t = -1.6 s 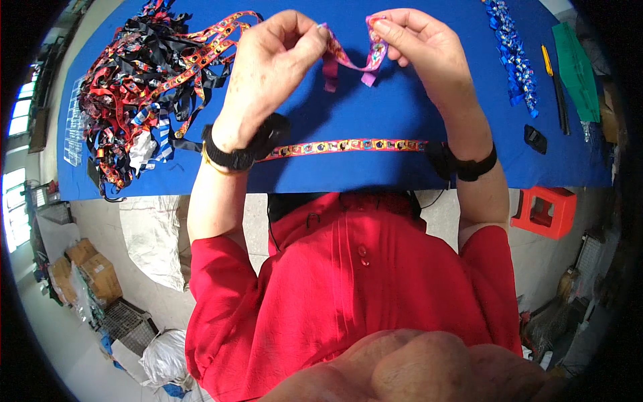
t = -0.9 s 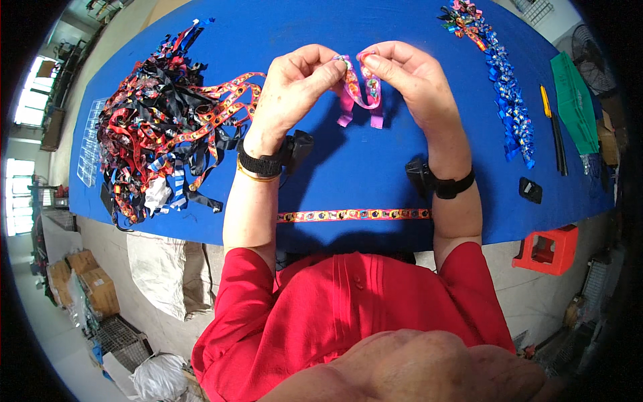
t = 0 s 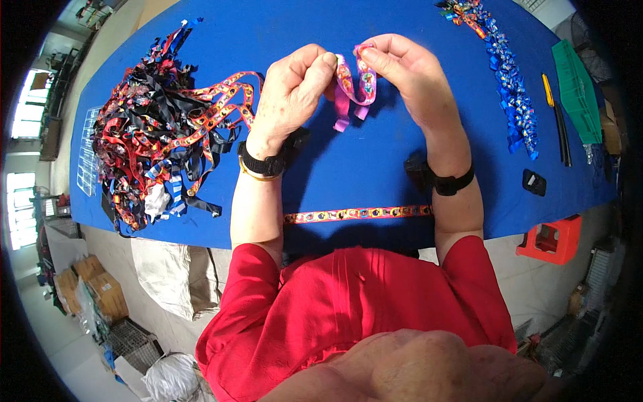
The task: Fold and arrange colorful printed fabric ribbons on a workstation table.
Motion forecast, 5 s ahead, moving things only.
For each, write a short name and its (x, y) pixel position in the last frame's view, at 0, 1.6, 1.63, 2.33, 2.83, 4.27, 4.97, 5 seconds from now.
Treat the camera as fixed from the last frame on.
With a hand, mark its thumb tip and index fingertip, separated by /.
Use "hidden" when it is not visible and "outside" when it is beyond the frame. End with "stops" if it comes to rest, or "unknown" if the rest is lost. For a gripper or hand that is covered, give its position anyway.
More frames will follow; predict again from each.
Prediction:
pink printed ribbon: (355, 90) (346, 62) (347, 61) (353, 76) (350, 86) (344, 64) (347, 90) (347, 91)
left hand: (332, 58)/(335, 75) (318, 45)/(313, 46) (318, 46)/(314, 46) (323, 49)/(320, 47) (331, 57)/(325, 53) (312, 49)/(313, 56) (334, 65)/(330, 59) (333, 65)/(329, 59)
right hand: (364, 55)/(355, 52) (386, 37)/(378, 31) (386, 37)/(379, 31) (374, 49)/(369, 32) (364, 58)/(357, 40) (383, 40)/(396, 22) (359, 60)/(355, 48) (358, 61)/(353, 49)

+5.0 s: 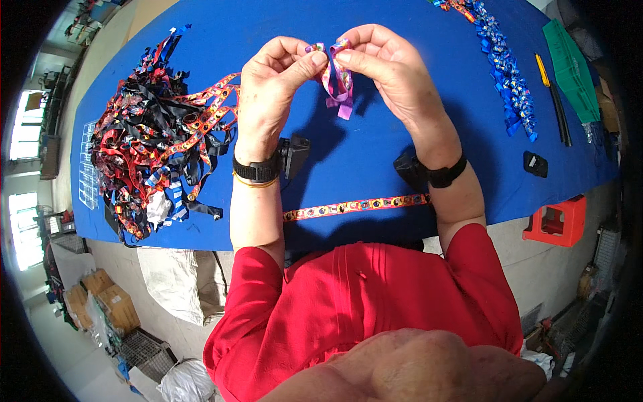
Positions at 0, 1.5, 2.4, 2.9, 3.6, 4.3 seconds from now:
pink printed ribbon: (337, 82) (343, 89) (383, 82) (386, 83) (375, 93) (359, 98)
left hand: (320, 58)/(316, 53) (336, 63)/(329, 60) (393, 123)/(400, 111) (395, 139)/(407, 135) (392, 147)/(405, 152) (357, 77)/(348, 69)
right hand: (345, 52)/(339, 41) (351, 52)/(341, 53) (401, 22)/(392, 34) (395, 27)/(387, 38) (377, 36)/(366, 45) (356, 54)/(346, 52)

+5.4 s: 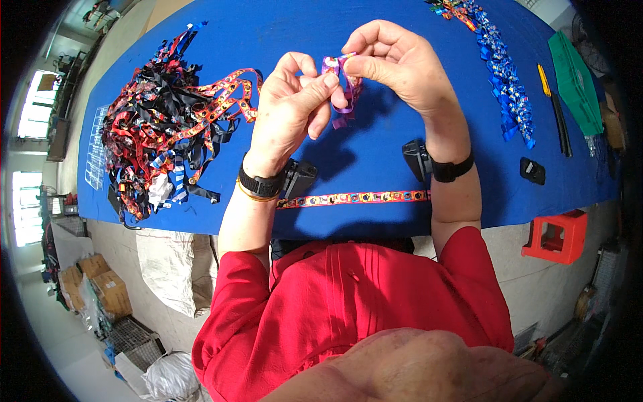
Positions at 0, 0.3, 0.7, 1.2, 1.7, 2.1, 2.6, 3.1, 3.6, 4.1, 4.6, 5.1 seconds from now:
pink printed ribbon: (345, 86) (349, 95) (346, 91) (337, 83) (321, 84) (321, 82) (328, 86) (332, 90) (336, 88) (334, 83) (330, 81) (324, 89)
left hand: (328, 73)/(320, 70) (338, 83)/(334, 81) (342, 86)/(336, 85) (338, 83)/(330, 87) (313, 76)/(310, 85) (326, 88)/(308, 89) (334, 97)/(309, 97) (334, 102)/(310, 101) (336, 102)/(315, 98) (332, 91)/(315, 92) (326, 86)/(304, 92) (323, 95)/(299, 96)
right hand: (349, 62)/(345, 52) (343, 70)/(333, 63) (336, 60)/(327, 66) (337, 57)/(332, 61) (337, 83)/(338, 77) (343, 91)/(341, 85) (350, 94)/(328, 75) (346, 105)/(344, 89) (347, 103)/(348, 99) (344, 94)/(342, 92) (335, 92)/(336, 88) (335, 101)/(334, 100)

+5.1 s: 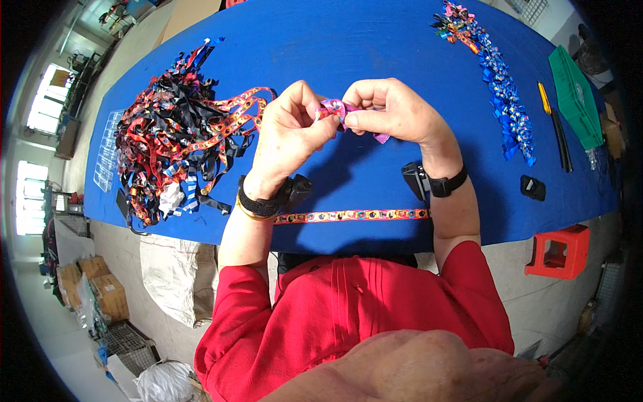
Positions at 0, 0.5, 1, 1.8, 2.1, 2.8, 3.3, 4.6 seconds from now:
left hand: (336, 116)/(315, 116) (337, 111)/(322, 114) (337, 117)/(329, 124) (333, 109)/(334, 112) (338, 113)/(336, 119) (334, 113)/(330, 119) (329, 119)/(319, 116) (312, 98)/(313, 102)
right hand: (347, 121)/(346, 121) (349, 110)/(347, 119) (352, 103)/(348, 117) (347, 105)/(347, 105) (353, 103)/(355, 103) (357, 103)/(359, 98) (364, 111)/(365, 105) (359, 87)/(366, 77)

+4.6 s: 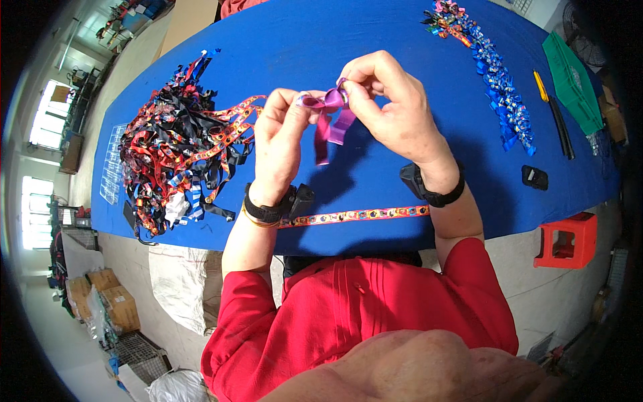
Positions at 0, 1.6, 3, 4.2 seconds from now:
left hand: (304, 104)/(306, 107) (327, 108)/(331, 106) (320, 96)/(327, 84) (310, 92)/(317, 94)
right hand: (347, 89)/(354, 79) (346, 97)/(346, 91) (335, 79)/(334, 87) (335, 75)/(333, 80)

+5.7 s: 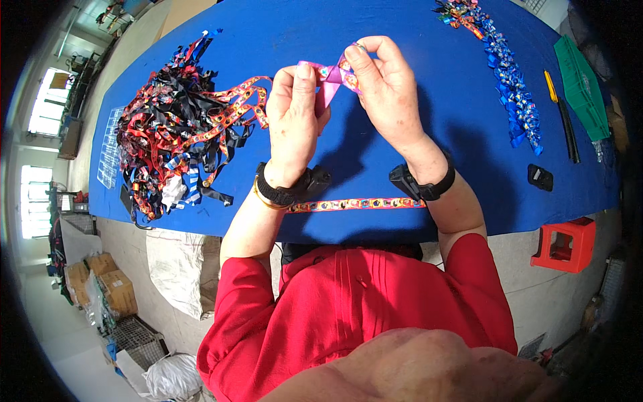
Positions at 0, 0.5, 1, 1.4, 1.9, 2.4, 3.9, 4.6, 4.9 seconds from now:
pink printed ribbon: (334, 75) (329, 77) (333, 84) (332, 81) (328, 98) (324, 105) (337, 66) (376, 76) (384, 90)
left hand: (305, 68)/(316, 77) (313, 72)/(315, 80) (315, 87)/(320, 84) (312, 81)/(315, 83) (320, 94)/(342, 86) (327, 94)/(348, 91) (328, 66)/(333, 62) (378, 72)/(380, 68) (385, 90)/(386, 84)
right hand: (350, 52)/(351, 55) (345, 62)/(344, 68) (344, 61)/(345, 67) (345, 57)/(346, 65) (343, 72)/(325, 66) (341, 81)/(336, 84) (357, 59)/(357, 59) (389, 46)/(391, 47) (374, 65)/(377, 66)

